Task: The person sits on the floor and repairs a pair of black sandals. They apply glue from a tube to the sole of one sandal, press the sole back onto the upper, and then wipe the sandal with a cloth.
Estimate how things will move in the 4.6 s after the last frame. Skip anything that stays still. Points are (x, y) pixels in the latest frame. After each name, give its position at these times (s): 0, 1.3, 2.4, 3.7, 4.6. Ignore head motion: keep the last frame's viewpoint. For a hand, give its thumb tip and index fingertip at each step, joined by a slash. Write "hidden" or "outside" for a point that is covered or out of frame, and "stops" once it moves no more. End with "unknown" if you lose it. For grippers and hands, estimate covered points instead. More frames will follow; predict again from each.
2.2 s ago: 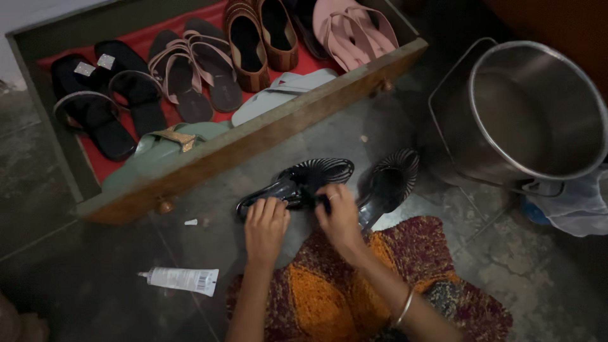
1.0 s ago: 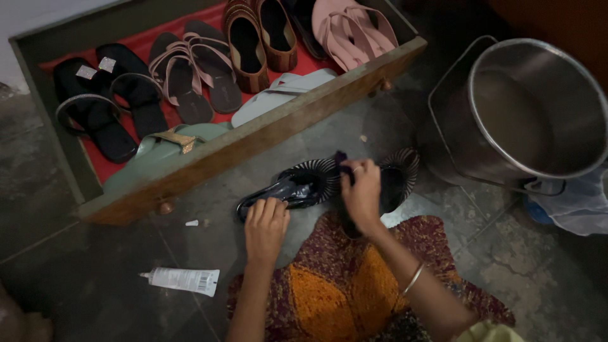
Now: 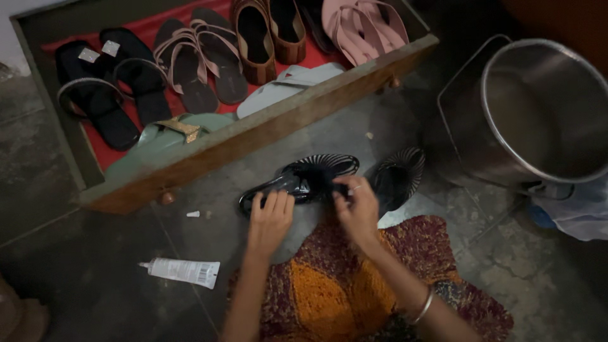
black sandal with striped toe: (298, 184) (284, 151) (295, 162) stops
small dark cloth: (339, 189) (312, 138) (284, 170) (277, 180) (311, 165)
left hand: (286, 206)/(287, 202) (271, 179)/(261, 168) (280, 183)/(270, 175) (275, 186)/(269, 177) (281, 188)/(270, 177)
right hand: (337, 195)/(338, 183) (315, 151)/(317, 132) (289, 192)/(278, 173) (285, 201)/(272, 181) (314, 169)/(309, 157)

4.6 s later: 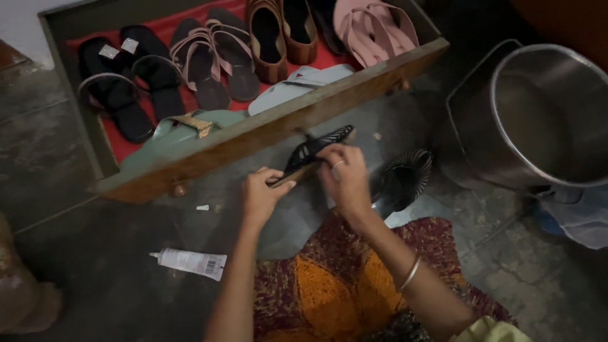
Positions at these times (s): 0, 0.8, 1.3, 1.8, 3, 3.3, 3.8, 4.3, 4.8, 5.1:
black sandal with striped toe: (306, 160) (310, 162) (303, 170) (301, 161) (290, 185) (290, 186) (293, 183) (293, 184) (293, 175) (310, 153)
small dark cloth: (323, 163) (329, 203) (332, 191) (331, 191) (224, 223) (243, 200) (242, 202) (250, 198) (196, 185) (259, 156)
left hand: (292, 185)/(281, 174) (290, 181)/(285, 177) (287, 183)/(284, 183) (284, 188)/(277, 180) (221, 206)/(214, 210) (246, 202)/(236, 187) (271, 200)/(265, 188) (251, 207)/(239, 194) (201, 193)/(191, 181) (260, 162)/(255, 144)
right hand: (326, 167)/(322, 155) (346, 197)/(335, 186) (332, 194)/(331, 174) (335, 192)/(337, 181) (308, 197)/(304, 188) (312, 187)/(307, 177) (303, 200)/(297, 188) (290, 215)/(293, 200) (304, 194)/(300, 186) (329, 158)/(322, 169)

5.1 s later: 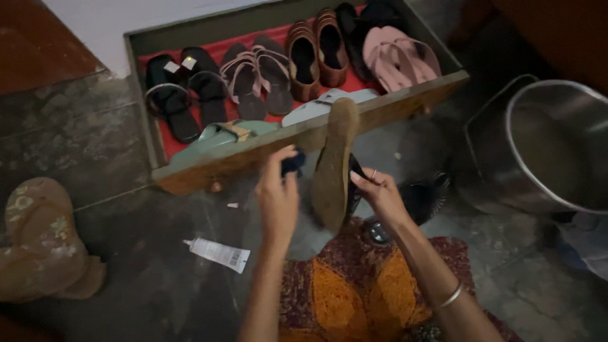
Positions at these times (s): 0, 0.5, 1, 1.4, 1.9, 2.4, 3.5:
black sandal with striped toe: (335, 166) (352, 154) (371, 143) (386, 154) (383, 154) (391, 151) (392, 162)
small dark cloth: (293, 162) (341, 177) (376, 180) (338, 172) (354, 179) (389, 178) (278, 187)
left hand: (293, 167)/(290, 152) (343, 200)/(355, 183) (368, 187)/(369, 174) (338, 171)/(332, 161) (347, 201)/(367, 192) (383, 179)/(391, 166) (276, 207)/(272, 194)
right hand: (352, 173)/(345, 182) (368, 170)/(359, 155) (387, 157)/(384, 142) (409, 156)/(404, 142) (398, 165)/(396, 152) (405, 162)/(404, 148) (411, 164)/(410, 152)

